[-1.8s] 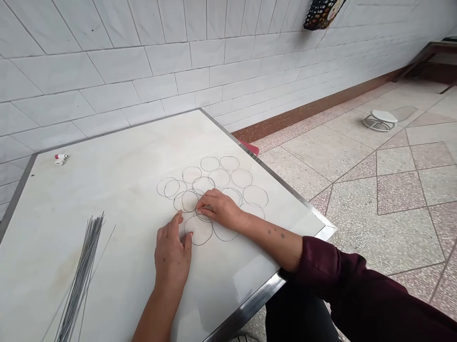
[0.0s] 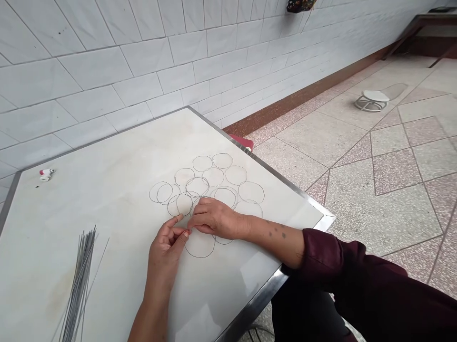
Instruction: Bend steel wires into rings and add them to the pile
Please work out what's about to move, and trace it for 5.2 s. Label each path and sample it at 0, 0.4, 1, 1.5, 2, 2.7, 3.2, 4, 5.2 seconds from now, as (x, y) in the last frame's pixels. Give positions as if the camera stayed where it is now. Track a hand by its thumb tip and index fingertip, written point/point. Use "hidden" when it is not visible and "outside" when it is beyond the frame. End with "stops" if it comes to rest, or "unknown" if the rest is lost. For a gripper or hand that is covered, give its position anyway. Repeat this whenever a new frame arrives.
thin steel wire ring: (200, 240) (207, 252) outside outside outside outside outside outside outside
left hand: (188, 229)/(182, 216) (196, 241)/(187, 220) outside/(204, 295) outside outside outside outside outside outside
right hand: (193, 225)/(190, 230) (197, 239)/(194, 244) outside outside outside outside outside unknown

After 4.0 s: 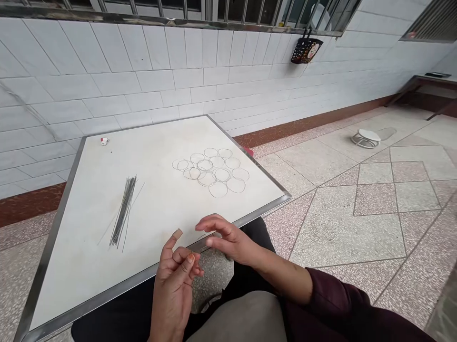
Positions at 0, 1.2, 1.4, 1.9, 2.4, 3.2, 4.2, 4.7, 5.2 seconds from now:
thin steel wire ring: (209, 251) (216, 269) (216, 269) (215, 270) (214, 268) (212, 268) (207, 262) (208, 263) (201, 254)
left hand: (194, 254)/(178, 231) (203, 262)/(192, 238) (200, 260)/(187, 237) (198, 262)/(186, 239) (198, 259)/(188, 242) (194, 257)/(185, 239) (195, 252)/(184, 238) (196, 252)/(186, 238) (188, 253)/(183, 236)
right hand: (205, 244)/(197, 232) (208, 261)/(203, 262) (205, 260)/(200, 259) (203, 266)/(197, 267) (200, 262)/(196, 264) (200, 264)/(195, 264) (194, 258)/(195, 259) (199, 254)/(197, 257) (207, 243)/(205, 243)

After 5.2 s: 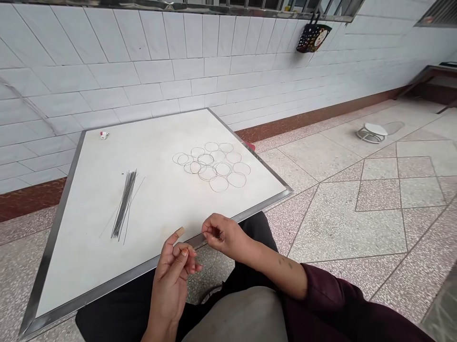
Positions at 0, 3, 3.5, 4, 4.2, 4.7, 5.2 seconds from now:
thin steel wire ring: (201, 247) (236, 179) stops
thin steel wire: (132, 200) (132, 200) (132, 200) (132, 200) (132, 200) (134, 207) (141, 206)
right hand: (207, 236)/(205, 236) (240, 187)/(238, 189) (241, 185)/(237, 186) (224, 210)/(219, 210) stops

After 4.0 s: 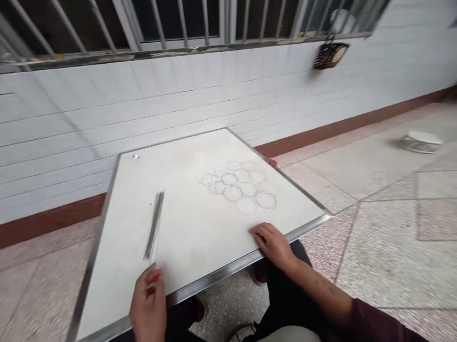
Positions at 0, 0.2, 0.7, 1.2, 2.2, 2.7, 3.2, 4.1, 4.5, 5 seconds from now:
thin steel wire: (161, 220) (161, 220) (163, 228) (170, 228) (182, 262) (220, 259) (224, 260) (226, 266) (216, 271) (219, 277)
left hand: (163, 275)/(154, 266) (155, 260)/(147, 250) (155, 253)/(153, 240) (163, 250)/(160, 237) (177, 264)/(169, 251) (196, 265)/(193, 254) (214, 263)/(214, 251) (208, 262)/(210, 256) (207, 265)/(205, 256) (204, 273)/(200, 264)
right hand: (255, 235)/(249, 235) (254, 237)/(249, 235) (254, 234)/(249, 233) (255, 233)/(249, 232) (253, 234)/(248, 235) (237, 242)/(234, 245) (232, 257)/(227, 260) (234, 257)/(232, 262) (235, 265)/(231, 270) (239, 277)/(232, 280)

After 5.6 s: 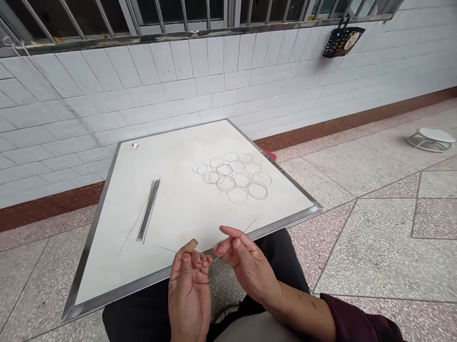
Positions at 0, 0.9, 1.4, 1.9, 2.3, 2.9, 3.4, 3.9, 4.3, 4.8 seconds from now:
thin steel wire: (208, 253) (219, 305) (231, 322) (228, 325) (227, 323) (225, 316) (232, 308) (243, 311) (247, 311) (244, 315)
right hand: (235, 239)/(221, 230) (235, 265)/(208, 258) (230, 281)/(207, 271) (228, 293)/(200, 287) (226, 293)/(199, 286) (223, 287)/(214, 287) (223, 281)/(218, 283) (229, 285)/(225, 291) (230, 280)/(223, 283) (229, 288)/(228, 291)

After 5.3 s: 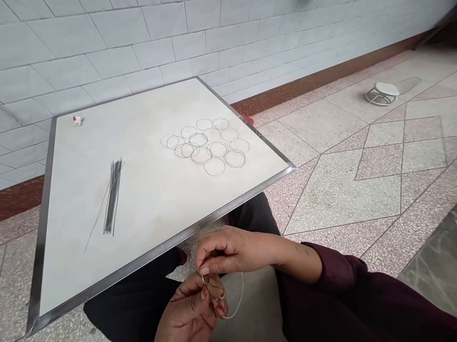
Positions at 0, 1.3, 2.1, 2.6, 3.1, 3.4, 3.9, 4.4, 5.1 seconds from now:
thin steel wire: (223, 292) (218, 295) (201, 277) (200, 277) (176, 265) (178, 262) (177, 259) (176, 255) (181, 257)
left hand: (209, 288)/(212, 296) (205, 300)/(212, 311) (186, 296)/(187, 294) (188, 295)/(184, 288) (171, 282)/(166, 279) (173, 285)/(169, 283) (172, 276)/(168, 274) (175, 271)/(169, 272) (174, 278)/(173, 270)
right hand: (201, 278)/(203, 278) (198, 270)/(204, 276) (206, 242)/(201, 265) (202, 240)/(190, 258) (198, 293)/(183, 274) (197, 284)/(194, 274) (195, 290)/(192, 265) (195, 281)/(193, 262) (203, 246)/(193, 247)

